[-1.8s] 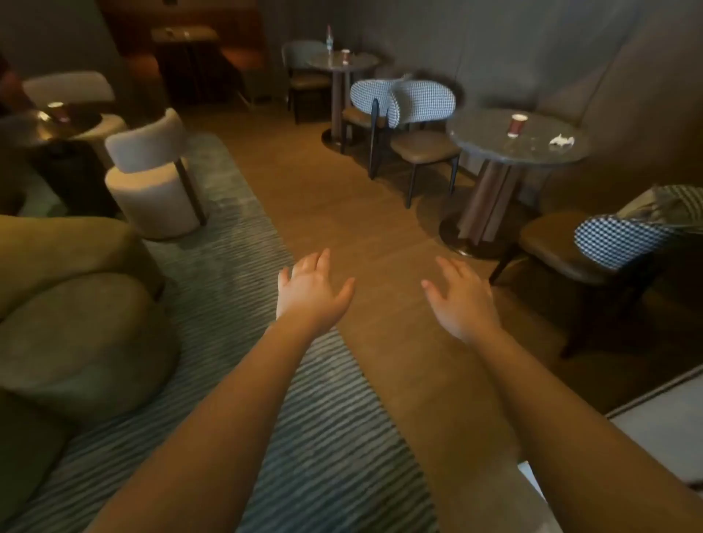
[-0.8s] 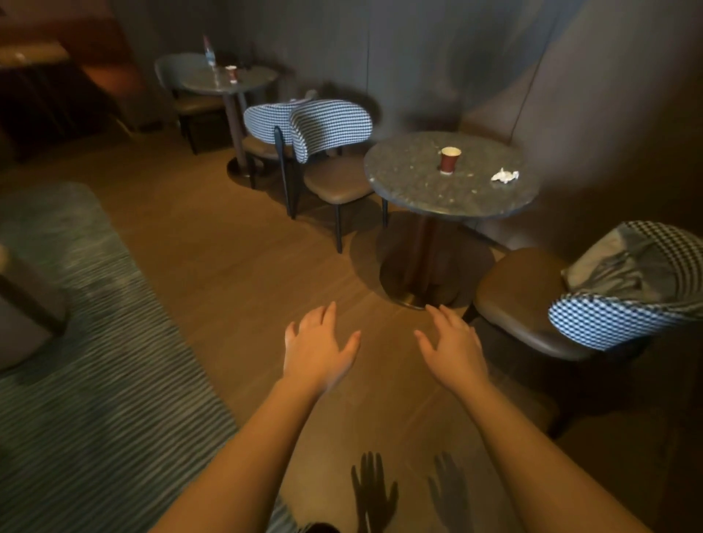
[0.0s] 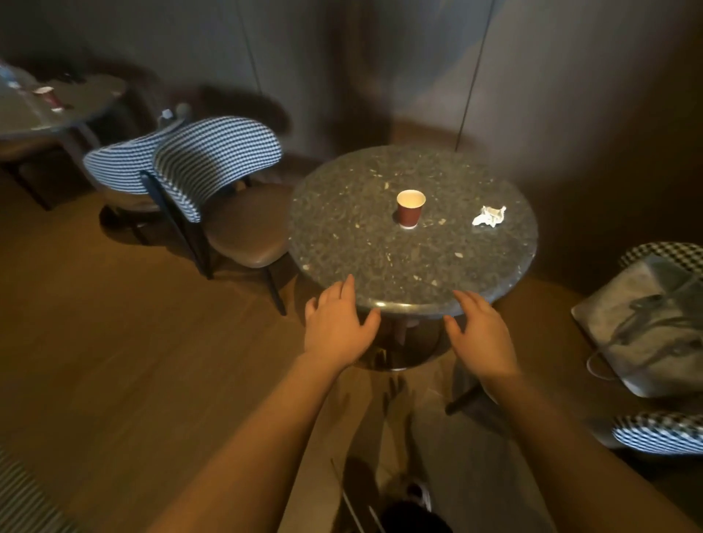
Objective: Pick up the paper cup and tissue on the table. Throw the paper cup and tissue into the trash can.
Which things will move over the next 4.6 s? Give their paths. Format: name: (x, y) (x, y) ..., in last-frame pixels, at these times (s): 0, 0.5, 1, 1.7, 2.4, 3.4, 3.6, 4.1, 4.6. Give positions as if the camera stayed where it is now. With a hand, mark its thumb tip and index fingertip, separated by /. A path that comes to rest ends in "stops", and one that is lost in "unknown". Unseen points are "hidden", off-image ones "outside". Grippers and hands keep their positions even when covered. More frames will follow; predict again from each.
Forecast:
red paper cup: (410, 208) (410, 208) (408, 203) (385, 201) (212, 347) hidden hidden hidden hidden
crumpled white tissue: (490, 217) (490, 217) (490, 217) (453, 205) (269, 287) hidden hidden hidden hidden
left hand: (375, 304)/(349, 271) (417, 213)/(397, 190) (425, 209)/(396, 186) (402, 205)/(379, 186) (239, 337)/(183, 351) unknown
right hand: (447, 318)/(456, 292) (473, 236)/(478, 223) (492, 218)/(501, 204) (454, 208)/(455, 206) (269, 293)/(267, 290) unknown

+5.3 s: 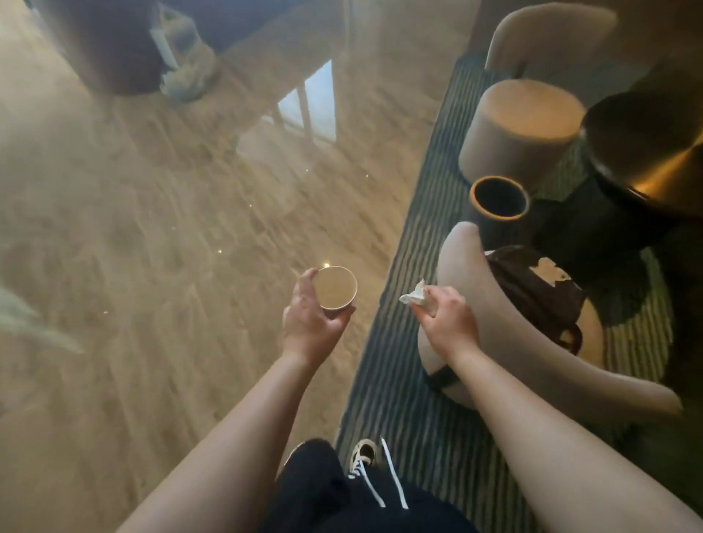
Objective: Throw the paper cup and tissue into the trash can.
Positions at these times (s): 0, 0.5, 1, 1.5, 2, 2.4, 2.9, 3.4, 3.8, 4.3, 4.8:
red paper cup: (335, 289) (393, 128) (479, 85) (537, 99) (530, 112) (530, 112) hidden hidden hidden hidden hidden
crumpled white tissue: (415, 296) (446, 157) (515, 113) (567, 101) (553, 118) (546, 95) hidden hidden hidden hidden hidden
left hand: (353, 303)/(316, 268) (399, 136)/(387, 109) (482, 89)/(481, 70) (536, 101)/(545, 86) (533, 106)/(537, 100) (549, 80)/(555, 78) (574, 86)/(596, 90) (531, 119)/(561, 133) (463, 182)/(491, 203) (437, 302)/(480, 331) outside
right hand: (413, 302)/(419, 294) (442, 161)/(449, 164) (509, 125)/(512, 132) (557, 116)/(559, 121) (541, 129)/(554, 137) (549, 120)/(566, 132) (556, 111)/(566, 124) (467, 136)/(462, 151) (392, 194)/(384, 213) (359, 324)/(348, 354) outside

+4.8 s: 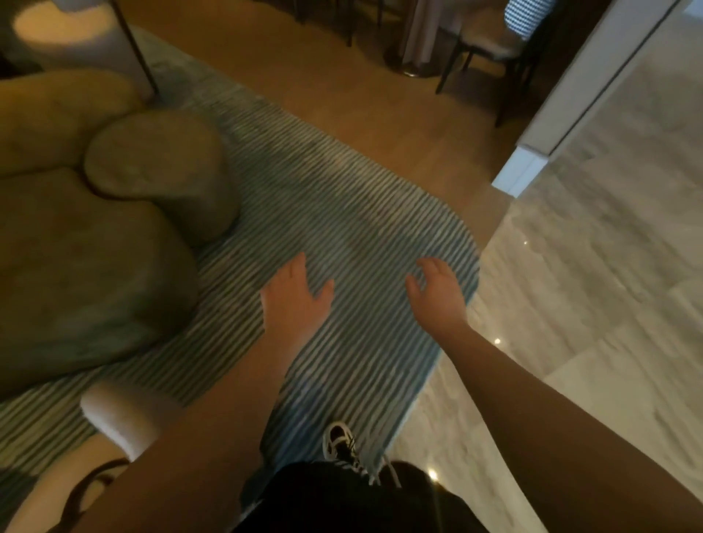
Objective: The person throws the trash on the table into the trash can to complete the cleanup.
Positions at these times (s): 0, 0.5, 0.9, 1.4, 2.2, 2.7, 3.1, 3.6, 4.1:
left hand: (330, 278)/(298, 251) (304, 135)/(280, 123) (290, 33)/(267, 24) outside outside outside outside outside outside
right hand: (409, 276)/(417, 263) (362, 133)/(367, 127) (340, 41)/(342, 39) outside outside outside outside outside outside

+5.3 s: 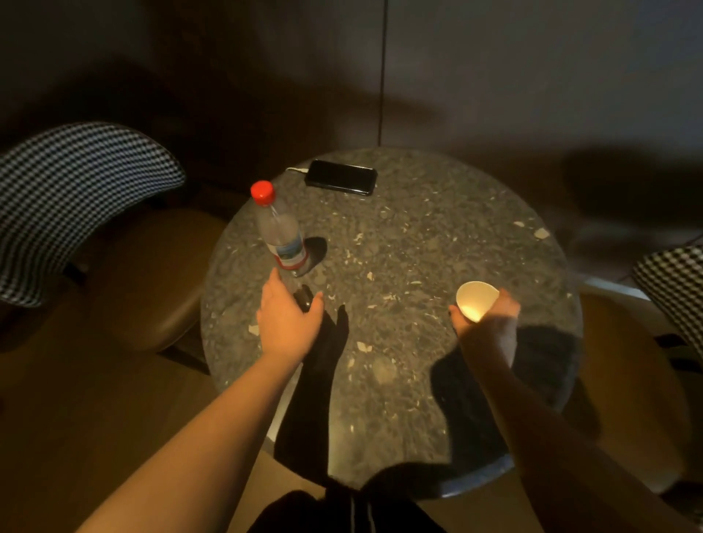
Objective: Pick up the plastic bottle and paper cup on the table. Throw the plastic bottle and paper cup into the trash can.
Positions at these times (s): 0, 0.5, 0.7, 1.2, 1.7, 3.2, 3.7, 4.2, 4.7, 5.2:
clear plastic bottle with red cap: (281, 231) (286, 229) (324, 232) (586, 489) outside hidden hidden hidden hidden hidden
red paper cup: (477, 302) (440, 300) (448, 328) outside outside hidden hidden hidden hidden hidden
left hand: (319, 290)/(271, 265) (306, 239)/(274, 217) (337, 251)/(316, 218) outside/(591, 474) unknown
right hand: (447, 310)/(500, 290) (411, 300)/(463, 280) (414, 325)/(475, 313) outside unknown

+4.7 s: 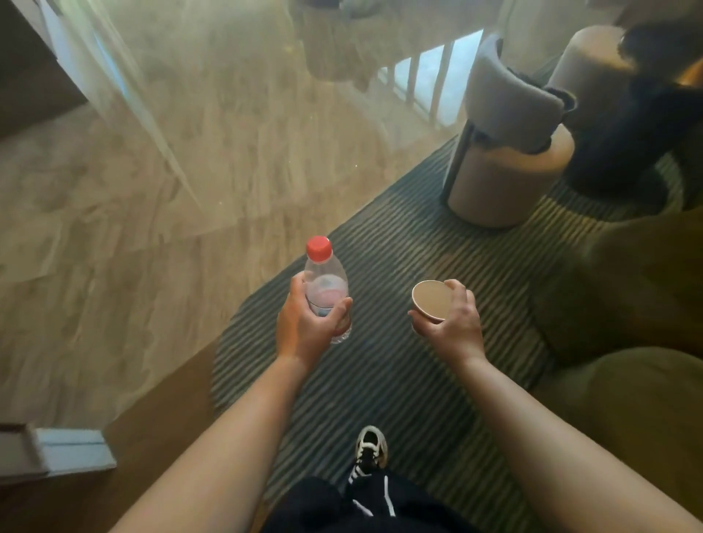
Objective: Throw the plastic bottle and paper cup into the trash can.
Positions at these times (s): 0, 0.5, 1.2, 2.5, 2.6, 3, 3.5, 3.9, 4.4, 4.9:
clear plastic bottle with red cap: (326, 287) (341, 165) (380, 79) (496, 19) (505, 24) (547, 38) (554, 81) (541, 105) stops
red paper cup: (433, 302) (424, 173) (440, 89) (519, 34) (524, 38) (557, 54) (556, 75) (552, 87) (559, 96) (559, 96)
left hand: (350, 298)/(317, 275) (352, 122)/(331, 111) (385, 22)/(374, 14) outside outside outside (581, 19)/(591, 15) (579, 39)/(589, 39) (585, 32)/(596, 31) outside
right hand: (409, 311)/(445, 280) (395, 139)/(422, 125) (414, 37)/(438, 31) outside outside outside (580, 13)/(590, 27) (582, 35)/(585, 40) (572, 45)/(583, 59) outside

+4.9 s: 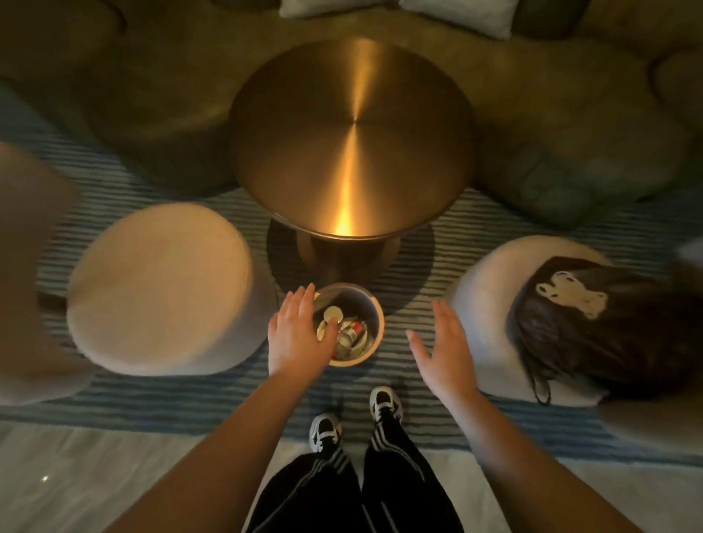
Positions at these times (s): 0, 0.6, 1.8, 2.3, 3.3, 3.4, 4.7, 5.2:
left hand: (333, 315)/(308, 281) (567, 403)/(557, 346) outside outside outside outside outside outside
right hand: (409, 327)/(434, 297) (656, 483)/(695, 476) outside outside outside outside outside outside

